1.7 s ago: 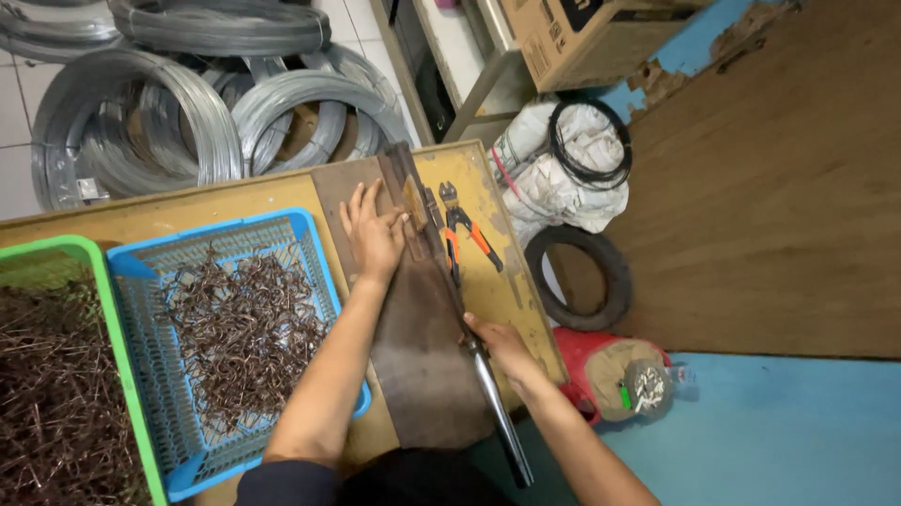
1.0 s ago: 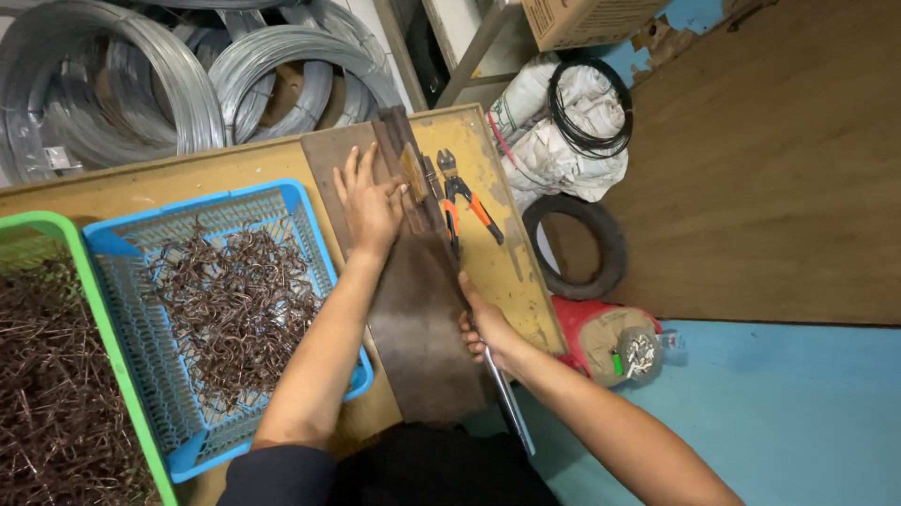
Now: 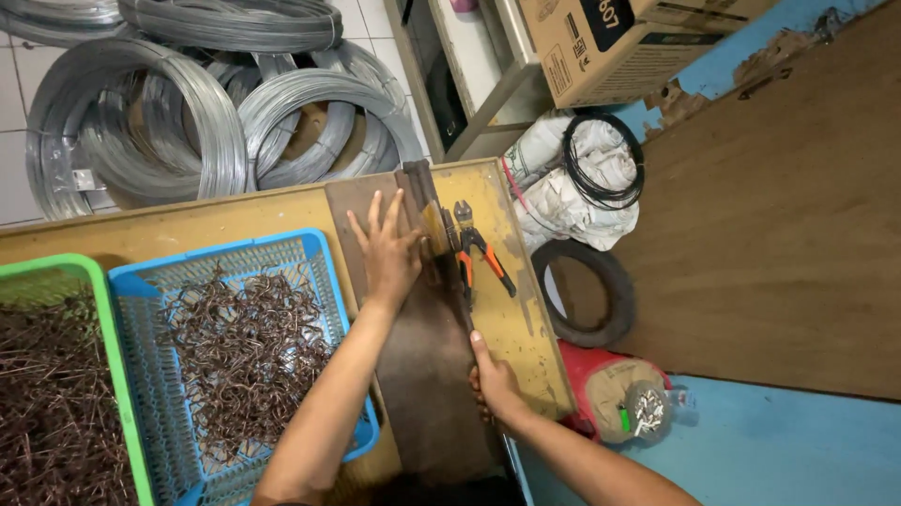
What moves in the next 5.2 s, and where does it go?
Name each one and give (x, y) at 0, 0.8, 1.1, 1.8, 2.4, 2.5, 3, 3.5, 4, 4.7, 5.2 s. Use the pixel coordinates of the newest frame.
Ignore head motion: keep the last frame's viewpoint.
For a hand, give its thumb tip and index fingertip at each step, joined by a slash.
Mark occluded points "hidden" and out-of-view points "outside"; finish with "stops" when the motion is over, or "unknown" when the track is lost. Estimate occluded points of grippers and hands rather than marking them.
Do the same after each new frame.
metal press lever with chrome handle: (474, 342) (465, 337) (467, 341) (469, 347) (476, 350) (477, 352) (477, 362) (498, 365) (500, 366) (503, 367) (477, 373)
small copper-colored wire piece: hidden (425, 238) (426, 242) (427, 245) (429, 246) (430, 245) (430, 248) (430, 249) (433, 256) (437, 268) (408, 303)
left hand: (417, 247)/(427, 234) (415, 246)/(426, 245) (416, 245)/(424, 237) (426, 245)/(425, 245) (427, 248)/(427, 239) (428, 246)/(426, 243) (428, 249)/(425, 246) (427, 251)/(427, 246) (430, 257)/(429, 253) (431, 277)/(428, 271) (402, 312)/(399, 305)
right hand: (481, 333)/(478, 386) (476, 339)/(474, 390) (476, 340)/(473, 388) (476, 339)/(473, 390) (477, 339)/(477, 389) (477, 339)/(479, 391) (468, 374)/(489, 378) (479, 371)/(499, 376) (486, 363)/(504, 364) (486, 363)/(502, 362) (465, 368)/(480, 363)

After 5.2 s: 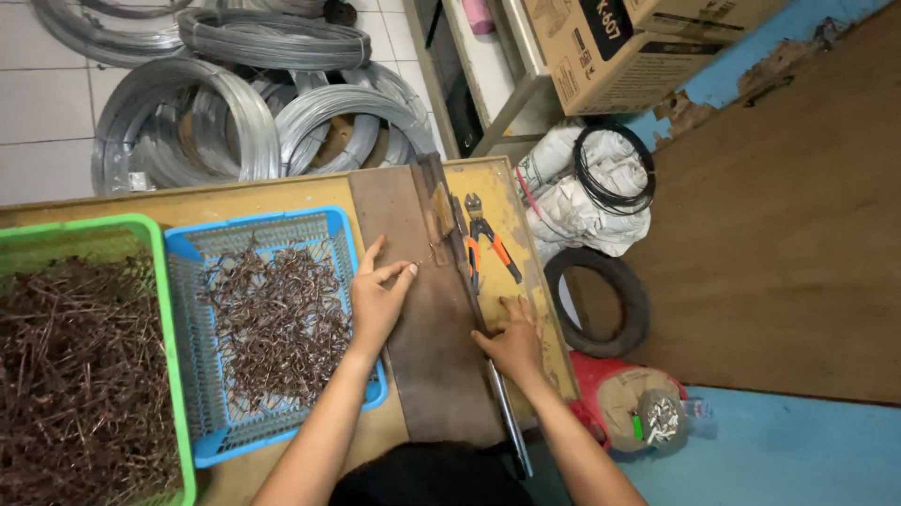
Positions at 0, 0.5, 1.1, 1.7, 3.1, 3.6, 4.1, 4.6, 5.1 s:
metal press lever with chrome handle: (481, 329) (477, 330) (441, 348) stops
small copper-colored wire piece: (420, 263) (416, 269) (344, 322) (312, 285) hidden hidden hidden hidden hidden
small copper-colored wire piece: hidden hidden hidden hidden hidden (141, 366) (167, 366) (227, 338) (373, 278)
left hand: (414, 270)/(411, 265) (409, 278)/(407, 272) (328, 348)/(328, 342) (275, 369)/(276, 365) (145, 457)/(132, 457) (137, 454)/(119, 450) (141, 428)/(102, 421) (208, 368)/(209, 358) (352, 289)/(352, 285)
right hand: (472, 334)/(487, 333) (466, 335)/(483, 330) (358, 307)/(362, 290) (319, 285)/(321, 281) (126, 382)/(128, 380) (142, 365)/(141, 358) (172, 355)/(169, 351) (250, 314)/(247, 311) (393, 271)/(391, 269)

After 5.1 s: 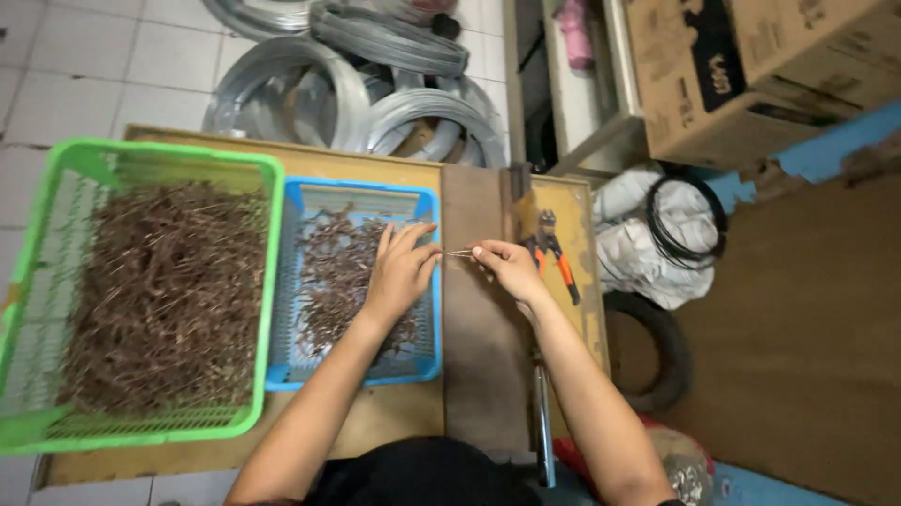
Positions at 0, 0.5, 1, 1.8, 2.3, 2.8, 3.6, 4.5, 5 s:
metal press lever with chrome handle: (536, 337) (536, 336) (549, 328) (582, 307) (574, 306) (572, 307) (566, 311) (553, 315) (552, 310)
small copper-colored wire piece: (458, 253) (497, 234) (498, 223) (500, 223) (499, 224) (504, 224) (517, 219) stops
left hand: (439, 257)/(439, 254) (481, 236)/(481, 235) (483, 227)/(484, 223) (483, 227)/(486, 227) (485, 232)/(485, 228) (488, 230)/(489, 229) (512, 223)/(512, 221) stops
right hand: (476, 251)/(472, 249) (531, 320)/(539, 327) (538, 335)/(544, 349) (568, 315)/(563, 319) (568, 318)/(560, 324) (566, 322)/(560, 326) (553, 320)/(549, 325) (548, 320)/(537, 334) (560, 302)/(520, 351)

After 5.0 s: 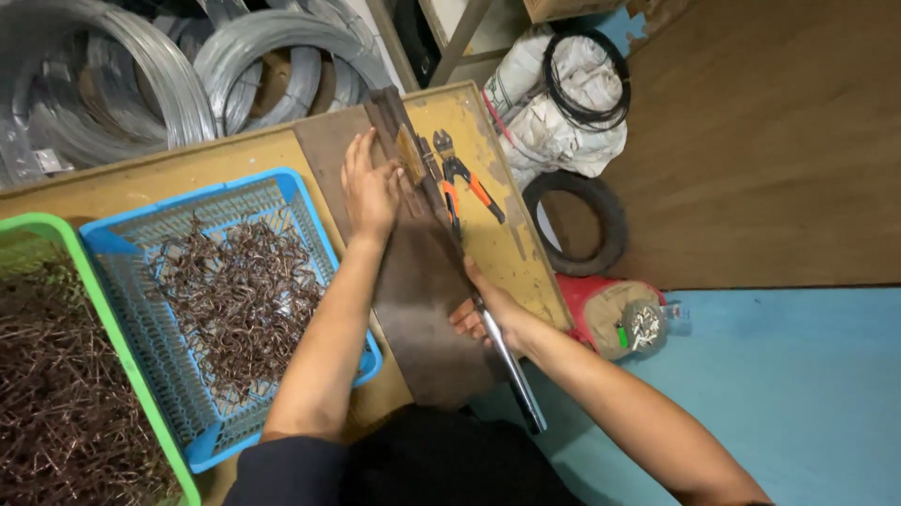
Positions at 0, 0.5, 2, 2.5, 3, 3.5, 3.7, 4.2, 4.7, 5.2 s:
right hand: (475, 257)/(454, 319) (471, 257)/(475, 310) (472, 263)/(476, 313) (474, 269)/(476, 314) (472, 268)/(473, 311) (468, 268)/(470, 317) (466, 270)/(469, 318) (467, 269)/(469, 317) (469, 272)/(472, 320) (466, 303)/(483, 306)

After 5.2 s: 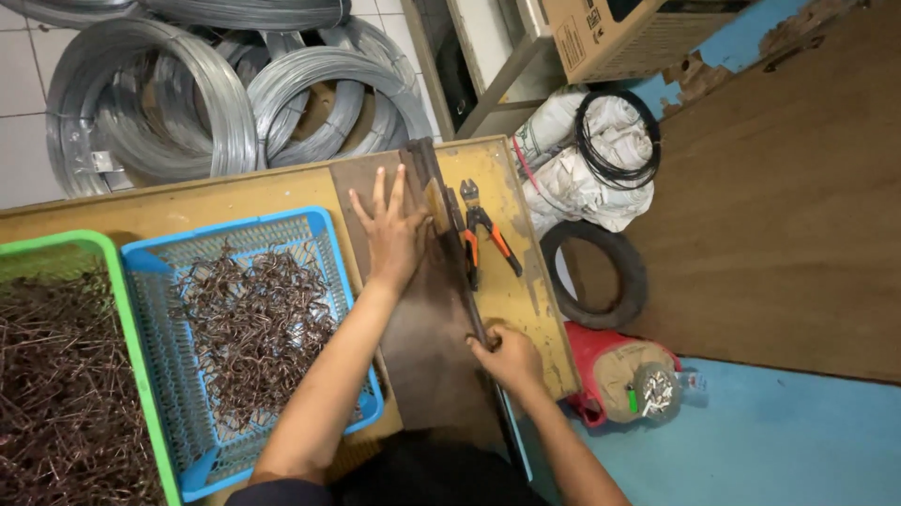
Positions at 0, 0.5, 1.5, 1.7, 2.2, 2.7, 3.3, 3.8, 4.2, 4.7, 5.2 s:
metal press lever with chrome handle: (479, 326) (482, 338) (507, 338) (510, 339) (508, 342) (489, 348) (475, 349) (442, 364) stops
small copper-colored wire piece: hidden hidden (437, 233) (438, 236) (442, 243) (429, 273) (424, 278) (407, 310) (277, 310) (263, 308) hidden
left hand: (432, 218)/(429, 214) (431, 221)/(427, 218) (433, 234)/(433, 229) (434, 239)/(435, 234) (435, 250)/(435, 245) (417, 282)/(418, 273) (412, 287)/(414, 281) (389, 316)/(393, 306) (267, 339)/(267, 328) (258, 327)/(257, 316) (163, 415)/(177, 404)
right hand: (471, 345)/(488, 350) (475, 345)/(494, 349) (493, 333)/(511, 340) (493, 333)/(512, 340) (492, 333)/(508, 339) (479, 344)/(496, 347) (466, 346)/(480, 348) (424, 301)/(426, 282) (282, 299)/(284, 289) (269, 297)/(267, 288) (250, 297)/(253, 294)

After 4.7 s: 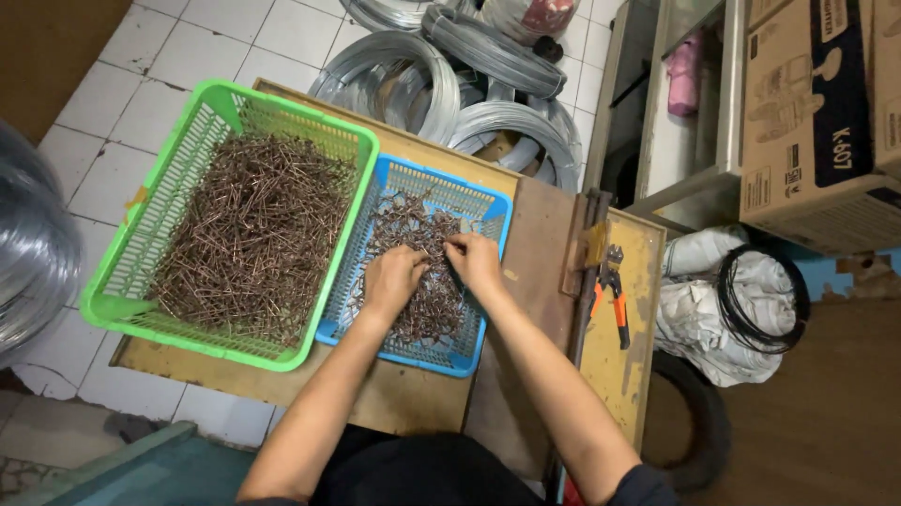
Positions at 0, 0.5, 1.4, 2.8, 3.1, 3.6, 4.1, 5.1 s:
metal press lever with chrome handle: (574, 358) (574, 358) (574, 358) (574, 358) (574, 358) (575, 376) (592, 376) (619, 375)
small copper-colored wire piece: hidden hidden hidden (384, 231) (503, 231) (574, 262) (573, 263) (593, 270)
left hand: (423, 266)/(426, 258) (375, 274)/(382, 273) (304, 303)/(294, 286) (351, 242)/(353, 237) (480, 235)/(482, 231) (561, 259)/(562, 257) (559, 258)/(561, 258) (586, 265)/(587, 264)
right hand: (446, 249)/(447, 243) (447, 238)/(448, 237) (333, 270)/(345, 266) (401, 224)/(403, 222) (556, 266)/(558, 258) (583, 382)/(576, 390) (599, 375)/(585, 383) (631, 370)/(607, 378)

